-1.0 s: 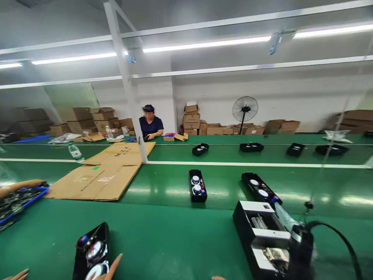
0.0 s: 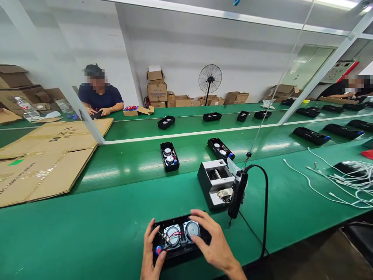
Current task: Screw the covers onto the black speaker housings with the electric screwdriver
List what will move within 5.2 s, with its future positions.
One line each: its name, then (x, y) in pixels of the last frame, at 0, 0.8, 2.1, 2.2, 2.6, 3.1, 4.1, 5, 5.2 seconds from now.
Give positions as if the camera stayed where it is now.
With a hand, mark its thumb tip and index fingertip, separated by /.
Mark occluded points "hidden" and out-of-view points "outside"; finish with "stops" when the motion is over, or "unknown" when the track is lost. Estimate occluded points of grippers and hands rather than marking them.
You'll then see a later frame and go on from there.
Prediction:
black speaker housing: (180, 236) (185, 236) (186, 225) (186, 222) (182, 219) (181, 218) (186, 234) (190, 227) (188, 227)
black electric screwdriver: (237, 194) (237, 194) (237, 194) (237, 194) (237, 194) (237, 194) (236, 193) (246, 193) (247, 218)
left hand: (159, 248)/(159, 228) (164, 232)/(168, 240) (172, 249)/(178, 242) (173, 242)/(173, 236) (173, 232)/(167, 226) (175, 231)/(167, 227) (178, 256)/(174, 253) (185, 244)/(179, 246) (186, 248)/(181, 245)
right hand: (194, 237)/(187, 220) (192, 238)/(180, 243) (183, 246)/(177, 242) (180, 237)/(173, 228) (177, 232)/(173, 221) (176, 233)/(174, 222) (233, 191)/(240, 183) (227, 188)/(233, 190) (221, 216)/(225, 212)

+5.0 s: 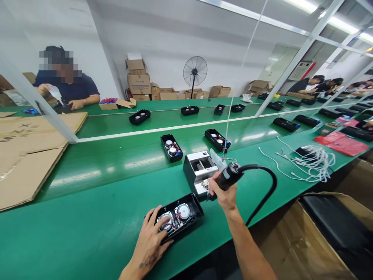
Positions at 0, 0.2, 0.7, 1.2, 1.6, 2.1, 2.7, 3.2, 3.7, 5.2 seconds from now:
black electric screwdriver: (225, 180) (226, 203) (191, 217) (194, 218) (246, 195) (246, 172) (232, 177) (211, 214) (233, 199) (243, 181)
left hand: (172, 235)/(166, 237) (174, 239)/(168, 237) (174, 234)/(175, 229) (175, 235)/(175, 229) (174, 239)/(169, 235) (174, 237)/(167, 235) (174, 237)/(167, 236) (175, 238)/(172, 234) (174, 240)/(169, 236) (172, 237)/(169, 235)
right hand: (209, 178)/(214, 179) (203, 204)/(207, 200) (169, 225)/(172, 215) (172, 224)/(176, 218) (223, 188)/(228, 183) (234, 162)/(239, 159) (215, 170)/(222, 171) (184, 222)/(188, 214) (209, 195)/(215, 195) (223, 174)/(231, 173)

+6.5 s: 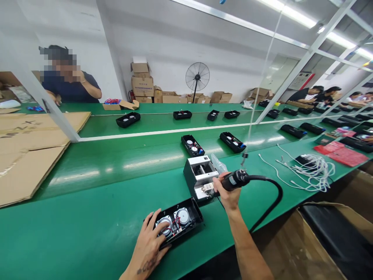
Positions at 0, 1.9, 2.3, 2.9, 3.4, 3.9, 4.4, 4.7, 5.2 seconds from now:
black speaker housing: (174, 222) (176, 225) (171, 227) (162, 231) stops
black electric screwdriver: (231, 182) (183, 246) (217, 225) (232, 207) (233, 208) (235, 227) (237, 235) (237, 238) (259, 241)
left hand: (173, 243)/(164, 243) (172, 239)/(178, 229) (166, 247)/(163, 245) (159, 246)/(165, 246) (182, 274)/(186, 271) (189, 272)/(189, 253) (188, 260)/(187, 262) (187, 260)/(187, 262) (180, 277)/(186, 264)
right hand: (213, 178)/(221, 178) (157, 252)/(163, 250) (208, 221)/(210, 219) (218, 200)/(223, 198) (221, 200)/(226, 200) (224, 224)/(225, 221) (227, 232)/(226, 228) (230, 236)/(229, 230) (246, 236)/(245, 231)

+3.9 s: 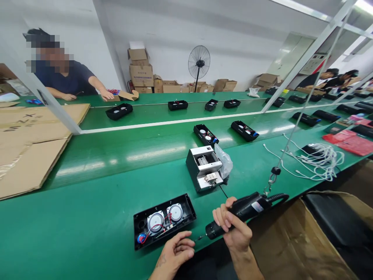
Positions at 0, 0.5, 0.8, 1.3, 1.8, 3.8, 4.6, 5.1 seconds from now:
black electric screwdriver: (238, 215) (239, 222) (240, 225) (262, 228) (251, 226) (214, 218) (220, 178) (220, 178)
left hand: (192, 253)/(192, 236) (191, 243)/(190, 245) (190, 243)/(190, 245) (183, 258)/(189, 247) (173, 230)/(172, 229) (169, 231)/(173, 228) (156, 237)/(154, 232) (154, 238)/(155, 239)
right hand: (227, 211)/(227, 208) (230, 219)/(229, 215) (232, 222)/(231, 217) (249, 223)/(247, 218) (232, 223)/(233, 219) (197, 219)/(200, 218) (224, 200)/(239, 193) (188, 229)/(184, 225)

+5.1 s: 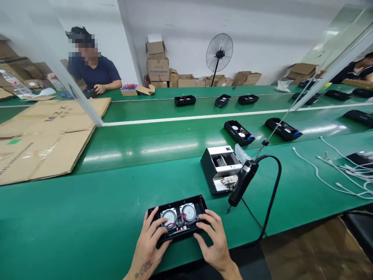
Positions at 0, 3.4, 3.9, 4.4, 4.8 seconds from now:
black speaker housing: (178, 218) (170, 142) stops
black speaker housing: hidden (29, 241) (150, 220) (163, 218) (178, 217)
left hand: (166, 233)/(167, 234) (53, 251)/(49, 248) (171, 229)/(172, 214) (131, 207)/(137, 198) (166, 228)/(161, 215)

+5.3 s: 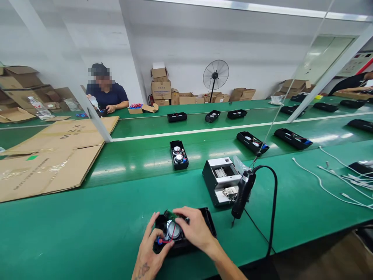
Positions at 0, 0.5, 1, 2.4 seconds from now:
black speaker housing: (184, 231) (184, 231) (186, 231) (182, 216)
left hand: (167, 238)/(163, 241) (164, 224)/(170, 227) (168, 248)/(173, 243) (175, 225)/(166, 219)
right hand: (177, 219)/(170, 214) (188, 235)/(177, 241) (188, 248)/(178, 251) (176, 226)/(174, 211)

